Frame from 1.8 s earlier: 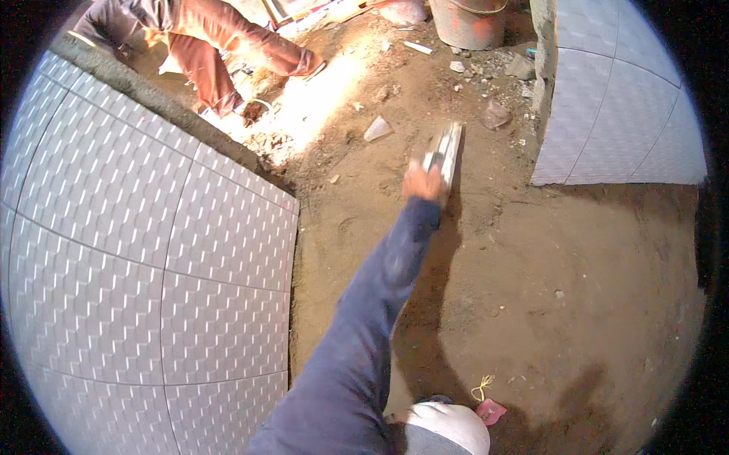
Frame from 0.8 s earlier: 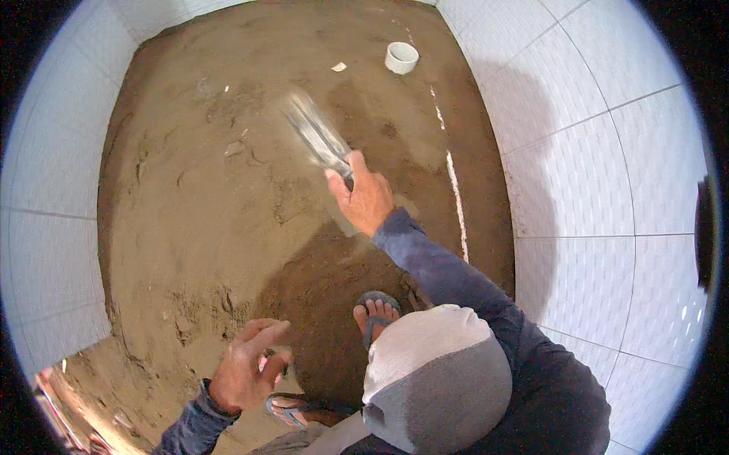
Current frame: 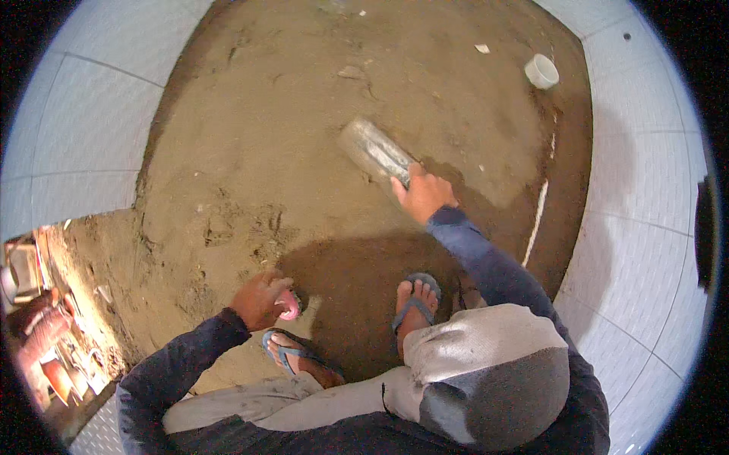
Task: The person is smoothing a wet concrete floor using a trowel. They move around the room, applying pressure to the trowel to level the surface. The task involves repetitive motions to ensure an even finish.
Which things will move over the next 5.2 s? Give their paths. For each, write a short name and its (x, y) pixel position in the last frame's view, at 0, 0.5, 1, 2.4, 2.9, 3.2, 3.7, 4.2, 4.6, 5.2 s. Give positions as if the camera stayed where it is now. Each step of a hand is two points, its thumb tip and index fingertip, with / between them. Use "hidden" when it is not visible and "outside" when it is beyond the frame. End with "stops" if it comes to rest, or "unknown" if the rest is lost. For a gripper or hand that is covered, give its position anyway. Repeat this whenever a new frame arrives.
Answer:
metal finishing trowel: (385, 160) (291, 186) (280, 102) (261, 137) (228, 89) (195, 79) (308, 31) (381, 31) outside outside
pink tape measure with yellow strap: (288, 305) (296, 309) (165, 289) (149, 255) (180, 248) hidden hidden hidden (180, 234) (180, 234)
left hand: (283, 310)/(289, 285) (293, 313)/(297, 296) (182, 288)/(164, 278) (159, 251)/(148, 247) (197, 243)/(176, 234) (179, 215)/(160, 206) (184, 213)/(166, 204) (210, 171)/(192, 155) (302, 66)/(276, 57) (305, 65)/(280, 56)
right hand: (398, 178)/(418, 172) (321, 195)/(340, 180) (292, 114)/(304, 100) (267, 137)/(288, 133) (236, 96)/(250, 85) (198, 75)/(216, 63) (302, 25)/(321, 24) (382, 35)/(395, 36) outside outside

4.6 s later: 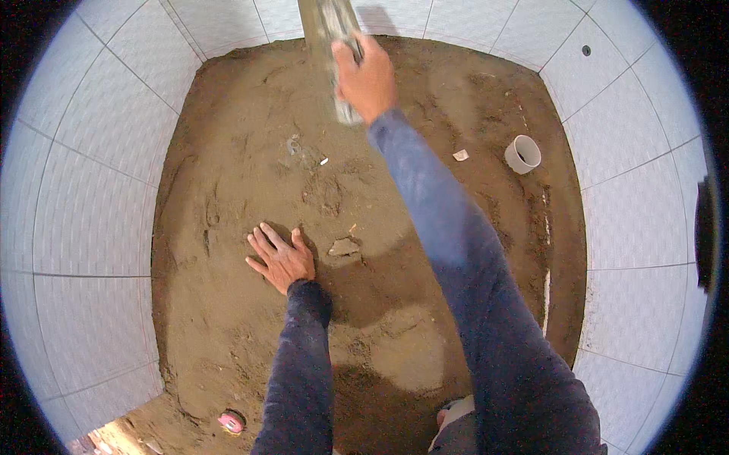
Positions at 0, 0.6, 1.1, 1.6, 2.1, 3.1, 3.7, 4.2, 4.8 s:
metal finishing trowel: (338, 48) (413, 116) (457, 154) (503, 227) (535, 255) (568, 222) (550, 219) (517, 250) (570, 225)
right hand: (340, 50)/(353, 42) (410, 101)/(421, 98) (467, 162)/(474, 159) (511, 243)/(517, 232) (542, 263)/(549, 257) (575, 223)/(580, 217) (557, 214)/(561, 214) (529, 264)/(536, 258) (578, 226)/(582, 228)

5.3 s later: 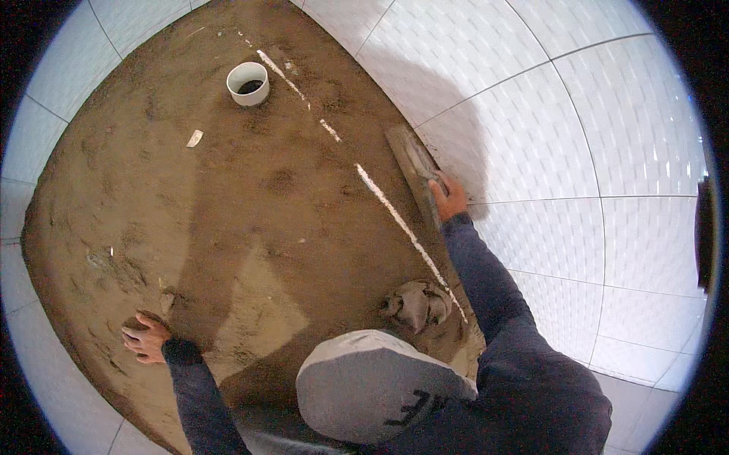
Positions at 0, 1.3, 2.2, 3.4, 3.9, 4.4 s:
metal finishing trowel: (417, 173) (298, 196) (265, 383) outside outside outside
left hand: (139, 313)/(123, 328) (246, 450)/(228, 444) outside outside/(276, 452) outside outside
right hand: (432, 184)/(441, 175) (308, 197)/(308, 178) (281, 381)/(264, 367) outside outside outside/(245, 451)

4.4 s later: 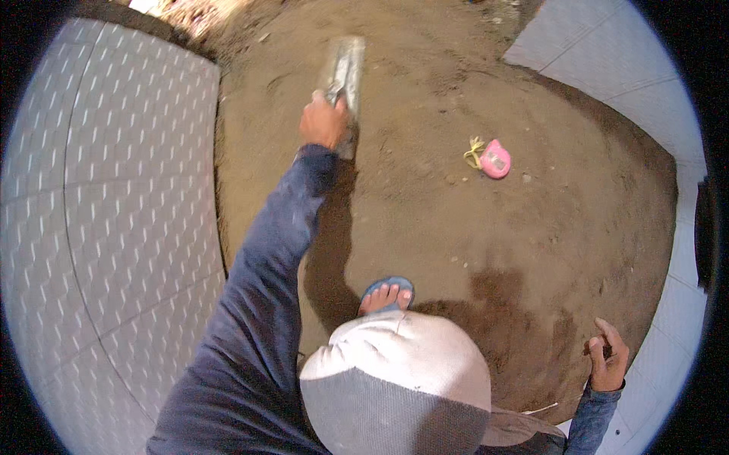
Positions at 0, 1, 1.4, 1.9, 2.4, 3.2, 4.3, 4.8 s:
metal finishing trowel: (344, 96) (338, 207) (293, 199) (437, 228) (578, 172) (542, 325) (547, 305) (599, 374)
left hand: (345, 91)/(325, 102) (321, 205)/(310, 217) (291, 210)/(283, 215) (432, 236)/(409, 219) (561, 189)/(540, 168) (530, 326)/(536, 313) (580, 119)/(576, 106) (542, 91)/(535, 87)
right hand: (596, 344)/(600, 327) (592, 359)/(596, 343) (590, 377)/(594, 360) (587, 374)/(592, 355) (592, 384)/(599, 365) (541, 323)/(528, 325) (540, 321)/(538, 321) (576, 397)/(593, 380)

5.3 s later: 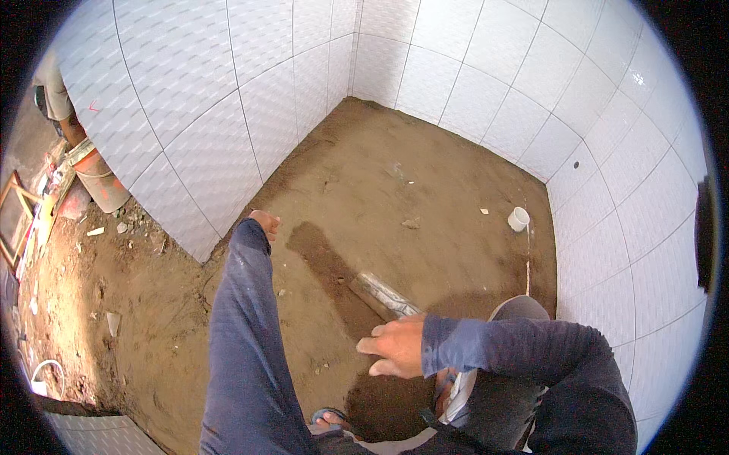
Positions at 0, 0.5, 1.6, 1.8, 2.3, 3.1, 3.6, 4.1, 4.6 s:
left hand: (278, 228)/(273, 229) (272, 225)/(269, 232) (272, 224)/(268, 229) (260, 221)/(258, 224) (237, 210)/(236, 209) (265, 219)/(261, 222) (259, 227)/(259, 227) (266, 234)/(262, 230) (268, 234)/(264, 225)
right hand: (380, 373)/(377, 351) (395, 368)/(392, 348) (398, 371)/(395, 350) (395, 371)/(397, 351) (388, 374)/(387, 351) (394, 376)/(394, 355) (395, 374)/(394, 354) (397, 377)/(398, 357) (398, 375)/(391, 352)

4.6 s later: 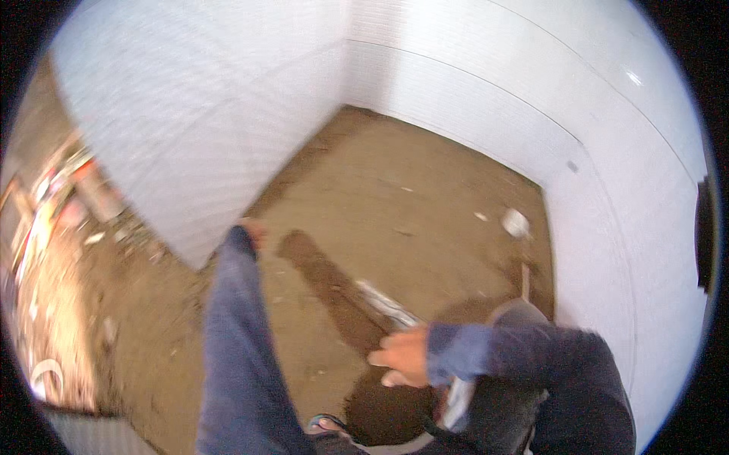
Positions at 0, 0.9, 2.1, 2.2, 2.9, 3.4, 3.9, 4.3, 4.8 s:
left hand: (263, 243)/(259, 233) (279, 227)/(271, 224) (258, 230)/(248, 232) (258, 226)/(251, 233) (238, 226)/(240, 232) (250, 241)/(244, 239) (236, 232)/(237, 234) (237, 229)/(235, 232) (232, 224)/(236, 229)
right hand: (388, 384)/(382, 361) (403, 381)/(386, 361) (381, 305)/(377, 294) (383, 304)/(377, 293) (367, 304)/(369, 298) (371, 306)/(375, 300) (367, 305)/(370, 297) stops

